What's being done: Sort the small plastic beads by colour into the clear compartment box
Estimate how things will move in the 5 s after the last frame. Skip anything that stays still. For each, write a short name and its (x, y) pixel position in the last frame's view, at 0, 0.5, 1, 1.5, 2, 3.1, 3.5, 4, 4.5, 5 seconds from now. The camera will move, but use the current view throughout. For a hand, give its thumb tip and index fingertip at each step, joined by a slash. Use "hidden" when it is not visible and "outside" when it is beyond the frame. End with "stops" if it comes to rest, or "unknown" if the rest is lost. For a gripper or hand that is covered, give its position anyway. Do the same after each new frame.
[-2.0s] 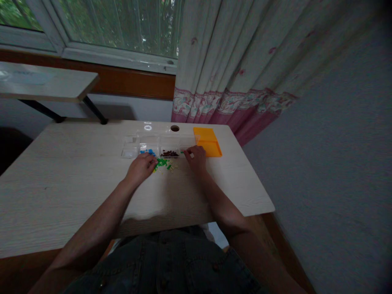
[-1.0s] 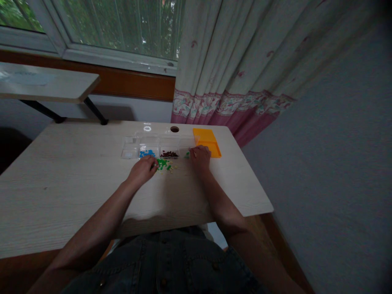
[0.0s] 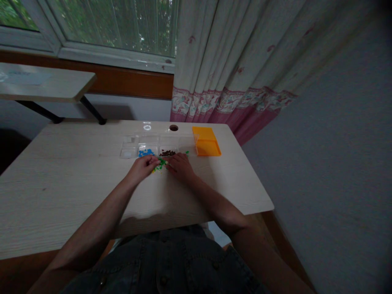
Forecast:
small green bead: hidden (164, 164) (178, 155) (185, 151) hidden hidden hidden hidden hidden hidden
left hand: (160, 162)/(158, 163) (164, 163)/(161, 167) (154, 156)/(153, 161) (150, 163)/(148, 167) (152, 174)/(146, 173) (163, 169)/(159, 168) (162, 167)/(161, 167) (161, 159)/(160, 162) (163, 160)/(159, 158) (164, 160)/(161, 158)
right hand: (166, 166)/(163, 159) (164, 167)/(164, 164) (178, 153)/(178, 155) (188, 149)/(189, 151) (187, 149)/(188, 151) (178, 154)/(179, 156) (178, 154)/(178, 156) (169, 162)/(166, 158) (164, 167)/(162, 161) (165, 165)/(162, 163)

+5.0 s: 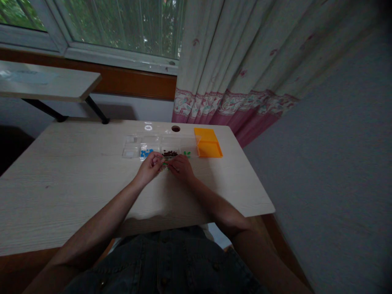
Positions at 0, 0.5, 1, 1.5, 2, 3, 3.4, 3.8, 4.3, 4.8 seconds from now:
small green bead: (165, 160) (166, 160) (185, 151) hidden hidden hidden hidden hidden hidden hidden
left hand: (165, 160)/(162, 159) (167, 162)/(164, 159) (164, 164)/(165, 163) (169, 170)/(167, 167) (169, 168)/(167, 167) (166, 167)/(166, 165) (163, 161)/(162, 161) (162, 160)/(161, 160) (163, 161)/(162, 161) (166, 164)/(165, 164)
right hand: (167, 166)/(163, 163) (167, 165)/(164, 163) (186, 151)/(186, 150) (190, 150)/(190, 149) (188, 150)/(187, 150) (175, 176)/(172, 164) (174, 172)/(172, 171) (176, 168)/(171, 168) (173, 168)/(171, 169) (170, 163)/(169, 164)

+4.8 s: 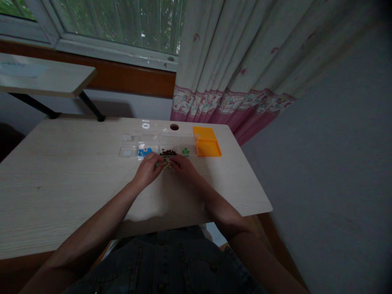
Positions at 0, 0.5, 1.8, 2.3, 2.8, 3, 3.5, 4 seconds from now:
right hand: (169, 162)/(167, 163) (176, 154)/(176, 158) (190, 147)/(189, 148) (186, 148)/(187, 149) (184, 149)/(184, 150) (180, 152)/(180, 153) (168, 165)/(166, 163) (167, 164)/(165, 161)

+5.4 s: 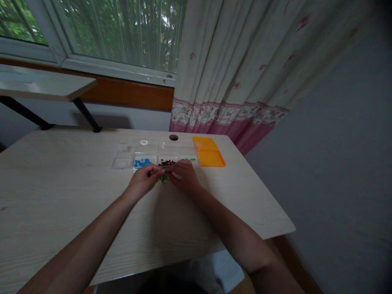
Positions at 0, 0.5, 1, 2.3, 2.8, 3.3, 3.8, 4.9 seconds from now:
small green bead: (165, 171) (182, 157) (185, 158) hidden hidden hidden hidden hidden
right hand: (166, 173)/(165, 171) (183, 160)/(182, 159) (188, 157)/(189, 158) (184, 158)/(184, 161) (178, 161)/(178, 164) (175, 164)/(176, 167) stops

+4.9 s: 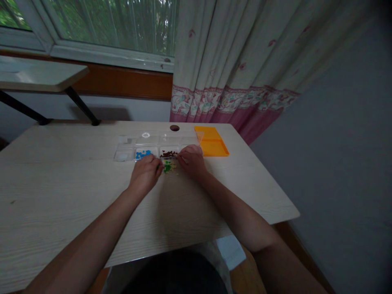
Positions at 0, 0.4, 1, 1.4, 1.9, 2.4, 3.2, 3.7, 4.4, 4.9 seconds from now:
left hand: (163, 166)/(161, 167) (161, 158)/(161, 162) (164, 159)/(162, 166) (164, 159)/(162, 166) (158, 156)/(157, 163) (158, 157)/(157, 162) (167, 172)/(166, 168) (166, 169)/(165, 166) (164, 163)/(163, 163) (166, 161)/(164, 166)
right hand: (176, 156)/(177, 158) (171, 163)/(169, 161) (167, 167)/(165, 166) (167, 166)/(165, 166) (184, 150)/(183, 151) (188, 148)/(188, 149) (187, 148)/(186, 150) (186, 148)/(185, 151) (184, 150)/(183, 151) (169, 164)/(167, 161)

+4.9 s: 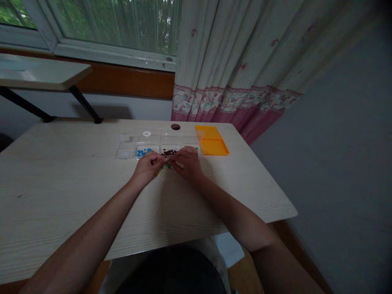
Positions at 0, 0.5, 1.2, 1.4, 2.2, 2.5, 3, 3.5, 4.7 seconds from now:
small green bead: hidden hidden hidden hidden hidden hidden hidden (164, 157) (185, 147)
left hand: (167, 159)/(164, 164) (164, 158)/(165, 161) (160, 157)/(161, 158) (159, 156)/(160, 158) (159, 164)/(161, 162) (162, 168)/(160, 165) (162, 165)/(161, 166) (163, 155)/(161, 159) (157, 152)/(157, 157)
right hand: (170, 162)/(167, 159) (171, 160)/(168, 157) (193, 145)/(192, 146) (192, 145)/(192, 146) (192, 145)/(191, 147) (192, 145)/(191, 147) (191, 145)/(190, 147) (172, 160)/(168, 155) (186, 148)/(183, 147)

